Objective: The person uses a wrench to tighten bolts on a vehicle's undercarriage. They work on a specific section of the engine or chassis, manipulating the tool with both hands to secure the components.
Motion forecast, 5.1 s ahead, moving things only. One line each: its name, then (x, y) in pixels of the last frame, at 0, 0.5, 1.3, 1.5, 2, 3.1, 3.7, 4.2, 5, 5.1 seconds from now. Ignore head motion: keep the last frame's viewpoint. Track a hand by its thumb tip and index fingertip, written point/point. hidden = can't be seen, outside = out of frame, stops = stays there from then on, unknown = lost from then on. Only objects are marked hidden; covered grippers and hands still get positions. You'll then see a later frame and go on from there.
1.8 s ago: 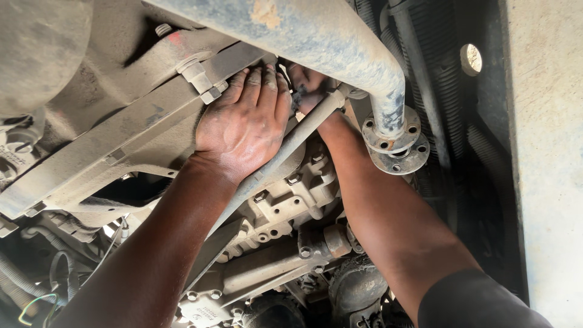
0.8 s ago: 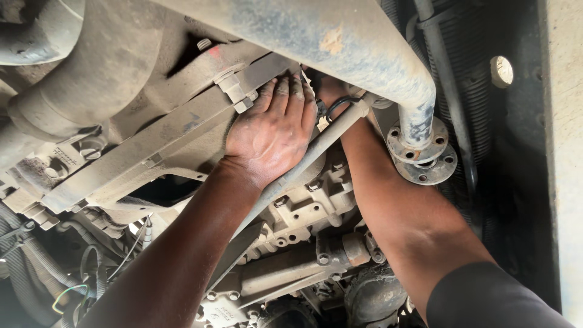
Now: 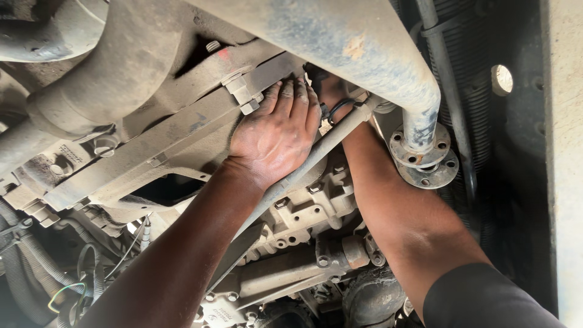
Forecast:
silver offset ring wrench: hidden hidden hidden hidden hidden (323, 57) (318, 63) (335, 79) stops
right hand: (311, 72)/(308, 68) (313, 66)/(309, 67) (312, 68)/(311, 70) (309, 65)/(312, 67) (312, 69)/(311, 65) (310, 67)/(311, 68) (310, 72)/(309, 73) (336, 84)/(335, 83) (329, 88)/(332, 84) (327, 96)/(330, 86)

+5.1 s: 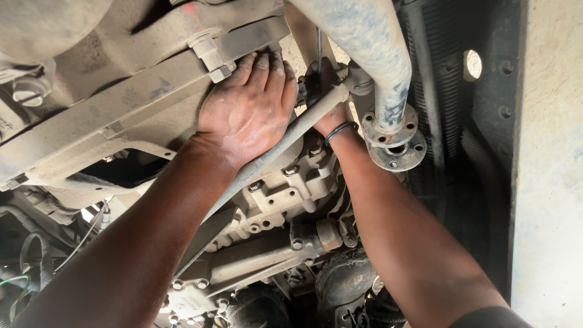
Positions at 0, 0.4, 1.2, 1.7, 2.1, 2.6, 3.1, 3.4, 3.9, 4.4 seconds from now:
silver offset ring wrench: (320, 62) (316, 86) (333, 117) (335, 133) (316, 185) (257, 264) (276, 298) (279, 291) (306, 299) (284, 207)
left hand: (283, 99)/(279, 64) (285, 98)/(280, 64) (285, 96)/(280, 63) (285, 95)/(280, 67) (281, 96)/(276, 73) (279, 92)/(274, 77) (278, 97)/(268, 82) (283, 102)/(276, 75) (296, 114)/(288, 79) (289, 110)/(275, 81)
right hand: (307, 81)/(311, 70) (321, 96)/(319, 82) (328, 124)/(330, 115) (338, 133)/(331, 139) (307, 185)/(304, 181) (237, 307)/(252, 295) (266, 317)/(269, 298) (269, 315)/(267, 289) (308, 287)/(311, 274) (275, 175)/(258, 106)

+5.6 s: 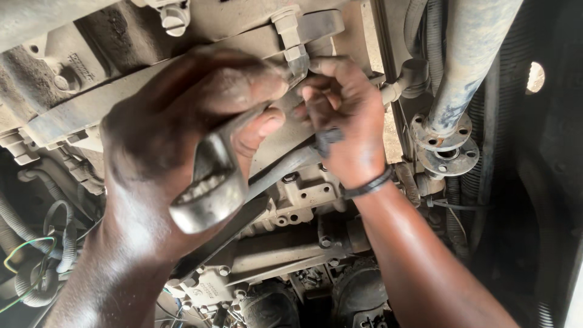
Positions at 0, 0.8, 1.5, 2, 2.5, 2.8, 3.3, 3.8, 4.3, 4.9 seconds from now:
silver offset ring wrench: (251, 114) (239, 151) (350, 122) (209, 128) (160, 119) (160, 118) (188, 147) (189, 146) (214, 147) (213, 145)
left hand: (290, 115)/(271, 91) (243, 147)/(240, 134) (267, 171)/(243, 106) (159, 171)/(151, 156) (114, 147)/(118, 143) (107, 143)/(112, 145) (164, 166)/(144, 148) (184, 147)/(212, 138) (262, 75)/(284, 78) (241, 101)/(269, 80)
right hand: (315, 90)/(315, 65) (299, 70)/(315, 59) (288, 163)/(282, 149) (321, 73)/(304, 68) (287, 78)/(294, 74) (287, 77)/(294, 76) (282, 71)/(302, 65) (277, 72)/(312, 61) (280, 160)/(279, 147) (79, 178)/(73, 201)

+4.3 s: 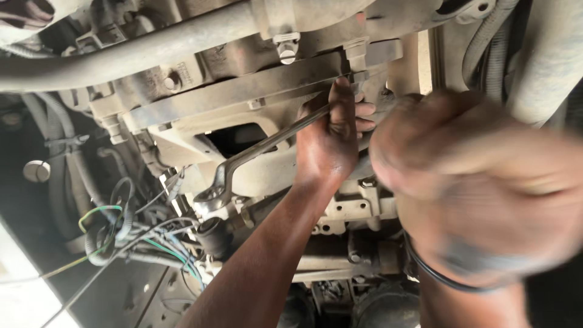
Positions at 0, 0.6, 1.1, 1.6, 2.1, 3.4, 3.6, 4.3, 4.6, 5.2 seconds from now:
silver offset ring wrench: (278, 138) (274, 135) (266, 132) (253, 131) (254, 132) (309, 134) (327, 147) (292, 137) (286, 132) (266, 113)
left hand: (345, 78)/(359, 84) (311, 98)/(340, 84) (349, 86)/(350, 88) (372, 141)/(369, 148) (374, 149)/(367, 160) (375, 165)/(375, 164) (368, 164)/(369, 162) (365, 160)/(364, 159) (368, 155)/(365, 158) (369, 146)/(364, 158)
right hand: (350, 165)/(354, 152) (188, 145)/(183, 165) (94, 169)/(74, 186) (84, 172)/(107, 180) (142, 160)/(139, 148) (238, 145)/(254, 152) (250, 144)/(270, 159) (196, 178)/(211, 187) (172, 175)/(194, 176) (170, 159)/(169, 140)

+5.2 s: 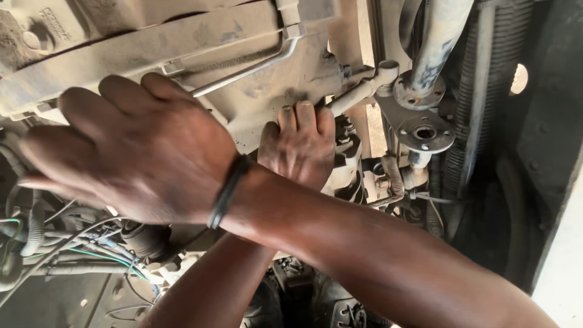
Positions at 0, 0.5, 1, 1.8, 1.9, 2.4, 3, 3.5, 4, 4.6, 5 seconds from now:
silver offset ring wrench: (187, 96) (201, 117) (211, 124) (267, 147) (270, 152) (252, 139) (200, 114) (205, 133) (234, 116) (202, 106) (200, 111)
left hand: (315, 124)/(311, 137) (315, 132)/(309, 139) (320, 131)/(315, 134) (320, 129)/(314, 125) (320, 125)/(312, 119) (299, 118)/(286, 114) (316, 134)/(312, 140) (321, 136)/(315, 139) (318, 141)/(318, 140) (320, 133)/(317, 140) (318, 127)/(317, 141)
right hand: (60, 166)/(51, 141) (107, 183)/(122, 167) (136, 180)/(148, 168) (156, 171)/(196, 168) (179, 167)/(209, 165) (89, 220)/(122, 194) (78, 208)/(114, 156) (75, 230)/(124, 182) (78, 267)/(127, 174) (70, 205)/(125, 172) (89, 197)/(130, 167)

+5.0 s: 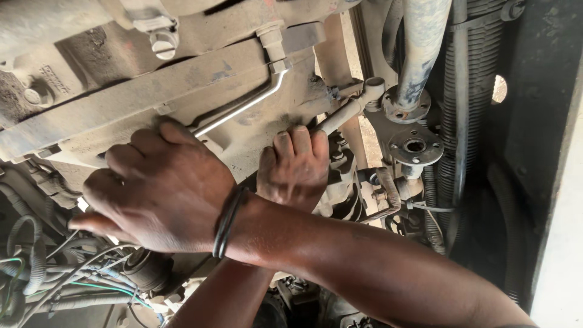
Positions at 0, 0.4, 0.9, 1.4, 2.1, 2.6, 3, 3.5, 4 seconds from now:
silver offset ring wrench: (191, 137) (211, 162) (250, 152) (258, 141) (204, 135) (182, 180) (359, 64) (409, 64) (403, 65)
left hand: (305, 143)/(305, 156) (309, 140)/(304, 146) (305, 153)/(305, 152) (308, 152)/(305, 150) (310, 148)/(302, 146) (313, 138)/(301, 134) (317, 151)/(304, 131) (310, 154)/(306, 146) (310, 153)/(306, 148)
right hand: (87, 228)/(126, 196) (98, 251)/(133, 209) (170, 299)/(173, 225) (109, 246)/(146, 180) (174, 185)/(173, 171) (122, 217)/(138, 191) (369, 59)/(350, 75) (452, 49)/(406, 61) (441, 59)/(393, 65)

